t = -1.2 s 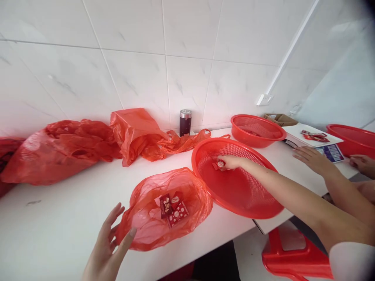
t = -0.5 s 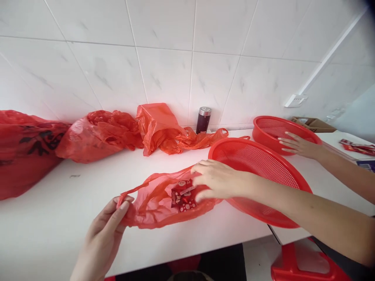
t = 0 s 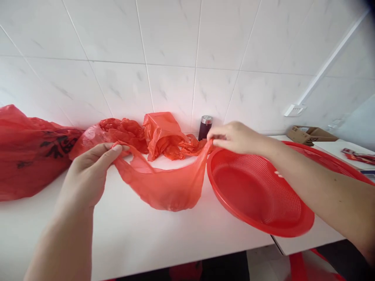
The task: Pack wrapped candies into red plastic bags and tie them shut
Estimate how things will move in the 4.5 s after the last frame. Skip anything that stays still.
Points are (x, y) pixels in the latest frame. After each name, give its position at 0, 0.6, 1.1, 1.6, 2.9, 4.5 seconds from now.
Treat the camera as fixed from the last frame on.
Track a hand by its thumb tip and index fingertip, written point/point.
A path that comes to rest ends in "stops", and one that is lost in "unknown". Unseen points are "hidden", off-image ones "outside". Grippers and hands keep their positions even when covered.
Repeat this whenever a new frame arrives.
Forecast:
small red plastic bag of candies: (168, 186) (164, 184) (157, 193) (173, 188) (176, 187) (106, 205)
left hand: (117, 146)/(122, 148) (178, 159)/(178, 151) (164, 156)/(166, 170) (163, 169)/(169, 166) (162, 174)/(162, 178) (104, 185)/(95, 184)
right hand: (213, 140)/(208, 142) (165, 136)/(158, 136) (173, 183)/(173, 180) (170, 163)/(165, 161) (188, 166)/(186, 167) (196, 163)/(195, 158)

